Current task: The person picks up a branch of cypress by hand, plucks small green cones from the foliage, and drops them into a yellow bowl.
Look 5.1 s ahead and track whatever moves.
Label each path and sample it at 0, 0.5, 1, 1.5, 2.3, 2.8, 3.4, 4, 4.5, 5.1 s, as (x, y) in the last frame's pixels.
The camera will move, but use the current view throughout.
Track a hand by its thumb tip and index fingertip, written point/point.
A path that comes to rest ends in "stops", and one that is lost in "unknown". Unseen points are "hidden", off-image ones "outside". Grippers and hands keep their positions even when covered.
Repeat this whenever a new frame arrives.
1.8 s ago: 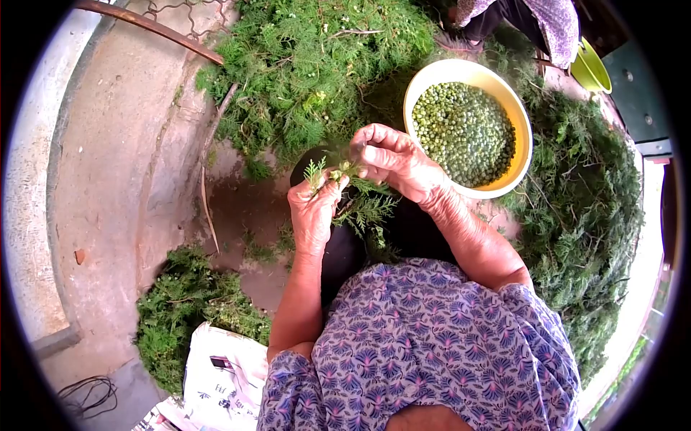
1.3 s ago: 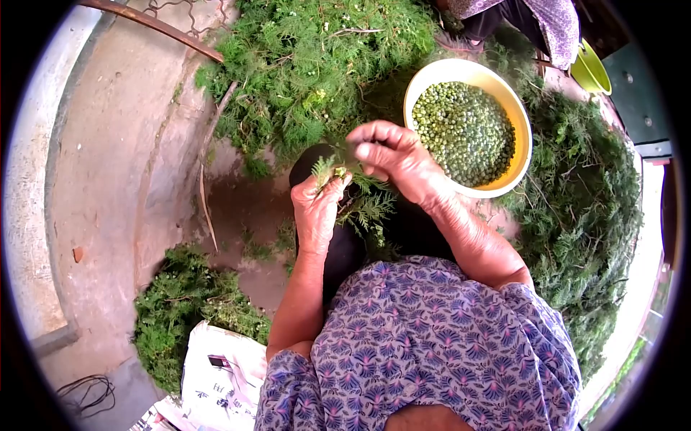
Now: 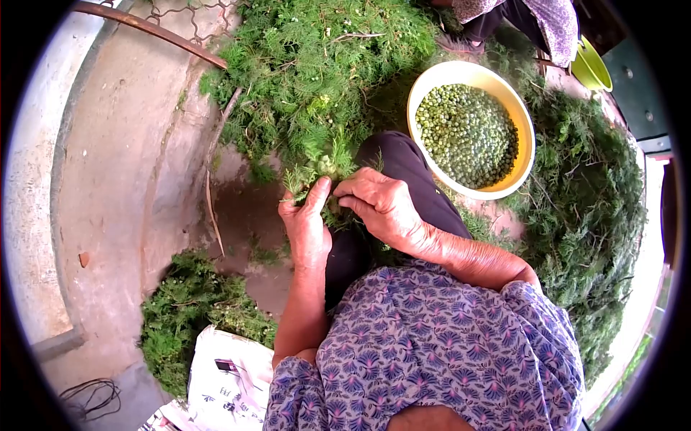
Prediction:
forked cypress branch: (329, 183) (343, 202) (350, 198) (350, 202) (334, 198) (330, 202) (324, 198) (303, 196) (296, 207) (411, 156)
left hand: (321, 181)/(315, 172) (333, 181)/(331, 174) (334, 182)/(333, 176) (335, 184)/(338, 181) (321, 188)/(318, 176) (303, 192)/(302, 177) (322, 191)/(317, 184) (241, 184)/(255, 177) (209, 194)/(214, 183) (235, 164)/(239, 148)
right hand: (346, 200)/(342, 192) (338, 183)/(335, 162) (375, 156)/(369, 140) (352, 180)/(340, 171) (338, 200)/(331, 182) (364, 158)/(357, 156) (336, 189)/(337, 181) (490, 102)/(496, 91) (384, 156)/(374, 130) (506, 152)/(503, 167)

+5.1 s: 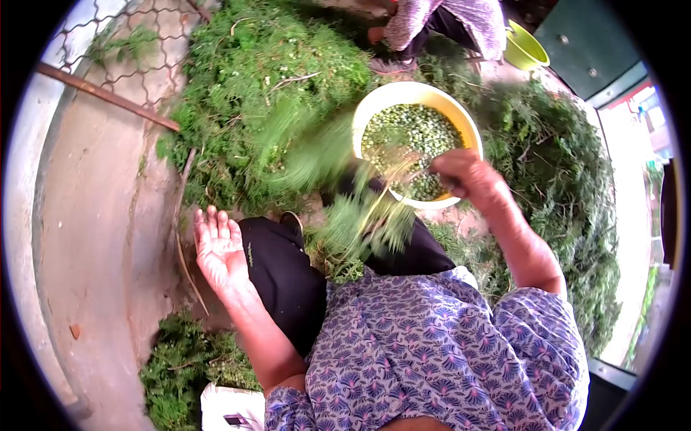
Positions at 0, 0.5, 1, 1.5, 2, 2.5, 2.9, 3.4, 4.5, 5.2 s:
left hand: (199, 225)/(200, 210) (191, 235)/(192, 224) (179, 259)/(180, 247) (167, 205)/(171, 198) (150, 207)/(155, 200) (149, 239)/(154, 228) (149, 236)/(154, 223) (153, 227)/(158, 215) (203, 209)/(201, 216) (241, 239)/(245, 230)
right hand: (438, 161)/(439, 175) (492, 145)/(483, 137) (339, 179)/(332, 175) (296, 235)/(294, 233) (301, 222)/(303, 220) (267, 220)/(263, 214) (264, 215)/(264, 215) (260, 202)/(259, 194) (220, 206)/(197, 187) (285, 215)/(285, 210)

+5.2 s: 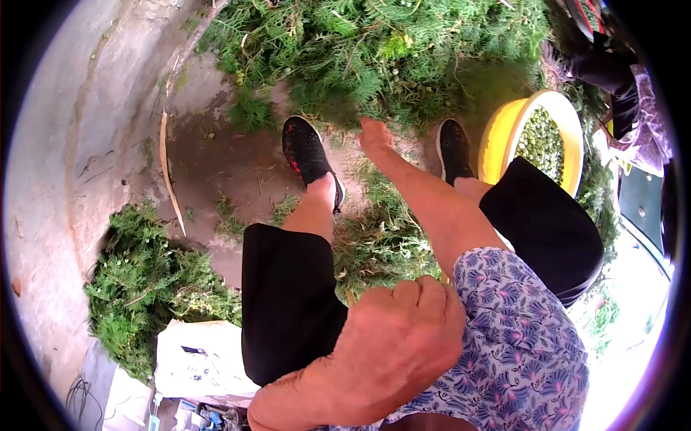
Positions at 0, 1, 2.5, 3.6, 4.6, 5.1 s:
small cypress sprig: hidden hidden hidden (377, 125) (456, 186) (462, 176)
handful of small green cones: hidden hidden (363, 203) hidden hidden (490, 202)
left hand: (428, 322)/(438, 301) (426, 293)/(432, 280) (357, 215)/(346, 180) (408, 244)/(399, 228) (451, 166)/(431, 174) (480, 149)/(457, 194)
right hand: (360, 136)/(363, 128) (355, 128)/(353, 122) (352, 215)/(352, 195) (394, 120)/(397, 121) (503, 174)/(487, 149) (444, 237)/(475, 179)

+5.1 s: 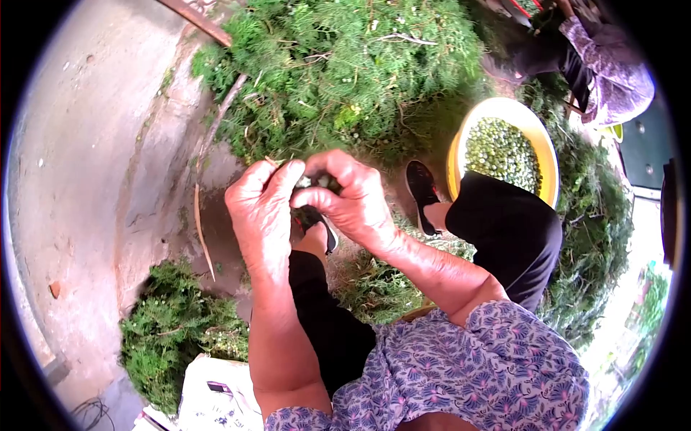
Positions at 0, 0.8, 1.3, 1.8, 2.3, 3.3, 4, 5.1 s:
large cypress branch with thick woody stem: (399, 38) (399, 38) (399, 38) (399, 38) (399, 38) (399, 38) (400, 37) (354, 139)
handful of small green cones: (322, 182) (516, 139) hidden hidden hidden hidden hidden hidden
left hand: (294, 160)/(290, 180) (367, 244)/(367, 228) (387, 237)/(382, 224) (378, 221)/(383, 208) (378, 221)/(388, 201) (393, 210)/(400, 190) (376, 181)/(387, 160) (378, 170)/(381, 152)
right hand: (297, 200)/(307, 174) (520, 148)/(515, 139) (369, 133)/(363, 129) (339, 128)/(339, 118) (357, 147)/(350, 143) (370, 169)/(363, 162) (390, 50)/(379, 38) (364, 109)/(360, 105)

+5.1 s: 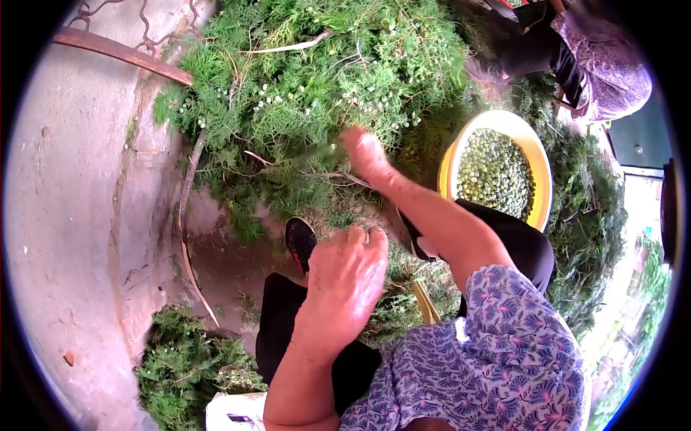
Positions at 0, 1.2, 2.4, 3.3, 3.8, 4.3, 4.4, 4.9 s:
short cypress branch with cones: (313, 156) (401, 322) (449, 398) (454, 400) (445, 383) (464, 385) (469, 386) (447, 374)
left hand: (372, 259)/(374, 239) (390, 338)/(389, 328) (457, 396)/(458, 388) (464, 397)/(465, 387) (459, 379)/(450, 378) (466, 381)/(453, 383) (470, 383)/(460, 385) (441, 379)/(442, 365)
right hand: (347, 145)/(342, 141) (417, 360)/(412, 351) (483, 379)/(470, 373) (496, 352)/(476, 357) (485, 405)/(473, 401) (477, 372)/(474, 370) (497, 350)/(495, 350) (556, 222)/(562, 207)

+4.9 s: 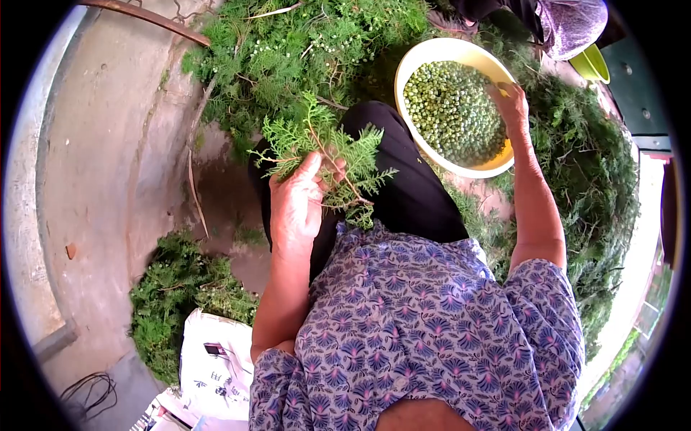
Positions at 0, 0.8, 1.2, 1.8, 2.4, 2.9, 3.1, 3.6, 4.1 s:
short cypress branch with cones: (326, 159) (355, 141) (575, 178) hidden hidden hidden hidden hidden hidden
large cypress branch with thick woody stem: (326, 102) (326, 102) (326, 102) (326, 102) (326, 102) (326, 102) (326, 102) (292, 75) (244, 90)
left hand: (313, 153)/(318, 145) (300, 150)/(301, 142) (279, 150)/(285, 135) (272, 141)/(280, 129) (234, 39)/(243, 34) (211, 46)/(220, 39) (206, 50)/(215, 43) (207, 60)/(210, 61) (230, 58)/(239, 62)
right hand: (489, 88)/(499, 80) (397, 178)/(403, 181) (549, 179)/(547, 178) outside (395, 101)/(393, 102) (333, 92)/(329, 91) (335, 98)/(335, 96) (307, 64)/(307, 63) (250, 66)/(237, 67)

